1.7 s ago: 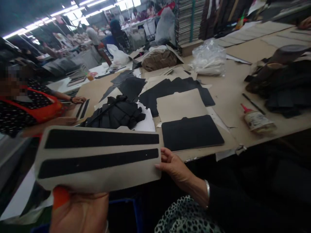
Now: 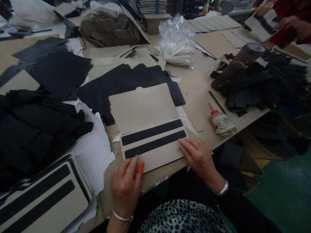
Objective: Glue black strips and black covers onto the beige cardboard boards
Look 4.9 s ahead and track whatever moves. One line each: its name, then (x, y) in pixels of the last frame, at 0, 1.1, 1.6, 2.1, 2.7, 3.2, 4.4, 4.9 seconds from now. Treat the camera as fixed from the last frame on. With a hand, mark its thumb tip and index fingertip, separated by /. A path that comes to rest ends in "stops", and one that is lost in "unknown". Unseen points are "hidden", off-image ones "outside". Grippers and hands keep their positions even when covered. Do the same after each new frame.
left hand: (139, 166)/(137, 158) (137, 166)/(133, 154) (137, 166)/(134, 154) (136, 166)/(134, 154) (136, 165)/(134, 153) (136, 165)/(132, 153) (135, 165)/(129, 150) (138, 171)/(137, 154)

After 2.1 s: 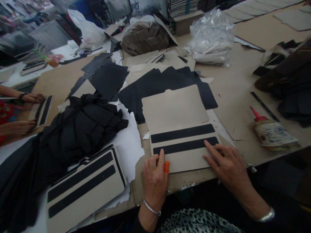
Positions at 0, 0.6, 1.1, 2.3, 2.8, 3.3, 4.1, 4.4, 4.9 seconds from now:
beige board with two black strips and black backing: (84, 192) (84, 192) (84, 192) (84, 192) (84, 192) (84, 192) (84, 192) (79, 201) outside
left hand: (164, 162)/(163, 151) (164, 162)/(163, 151) (164, 162)/(161, 150) (163, 162)/(159, 147) (166, 168)/(166, 152) (147, 226)/(143, 209) outside/(49, 231) outside unknown

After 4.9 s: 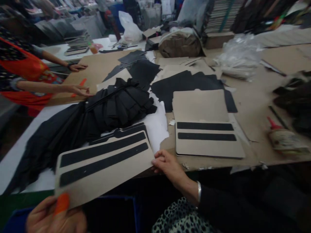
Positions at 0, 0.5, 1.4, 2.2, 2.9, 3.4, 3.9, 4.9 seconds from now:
beige board with two black strips and black backing: (107, 167) (132, 164) (177, 165) (183, 165) (183, 164) (185, 164) (197, 165) (209, 170)
right hand: (152, 160)/(156, 158) (179, 170)/(181, 167) (217, 171)/(206, 163) (218, 167)/(207, 161) (219, 168)/(209, 161) (220, 168)/(211, 161) (234, 167)/(223, 164) (246, 182)/(231, 172)

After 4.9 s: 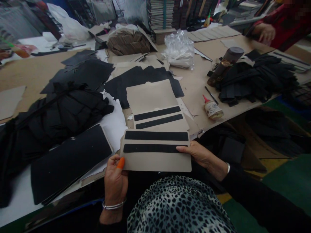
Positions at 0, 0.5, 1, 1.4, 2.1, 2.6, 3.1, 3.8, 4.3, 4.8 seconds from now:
beige board with two black strips and black backing: (156, 150) (156, 151) (165, 151) (165, 154) (153, 155) (150, 154) (152, 152) (159, 150) (169, 149) (169, 129)
left hand: (124, 157)/(119, 157) (125, 157)/(119, 158) (126, 160)/(122, 161) (126, 159)/(127, 154) (128, 158)/(126, 155) (127, 156)/(126, 153) (129, 157)/(127, 150) (127, 159)/(128, 151) (131, 161)/(130, 156) (129, 145)/(130, 139)
right hand: (177, 149)/(173, 146) (176, 151)/(173, 146) (177, 151)/(176, 147) (176, 153)/(175, 149) (172, 148)/(170, 148) (172, 142)/(170, 147) (173, 145)/(173, 145) (173, 146)/(173, 146) (174, 147)/(177, 144) (173, 125)/(176, 123)

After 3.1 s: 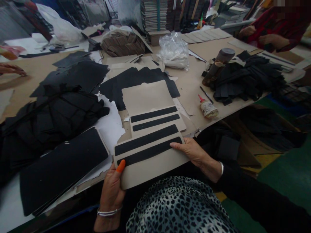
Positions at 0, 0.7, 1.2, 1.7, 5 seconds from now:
beige board with two black strips and black backing: (150, 153) (154, 153) (157, 156) (155, 134) (159, 129)
left hand: (126, 160)/(124, 153) (124, 161)/(125, 154) (129, 164)/(127, 159) (126, 147)/(127, 142) unknown
right hand: (170, 145)/(170, 146) (171, 146)/(171, 146) (172, 147)/(175, 144) (170, 126)/(173, 123) unknown

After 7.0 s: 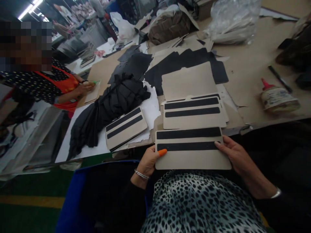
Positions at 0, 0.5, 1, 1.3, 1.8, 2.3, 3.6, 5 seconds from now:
beige board with two black strips and black backing: (191, 148) (190, 149) (188, 150) (188, 149) (184, 148) (184, 148) (189, 151) (185, 148)

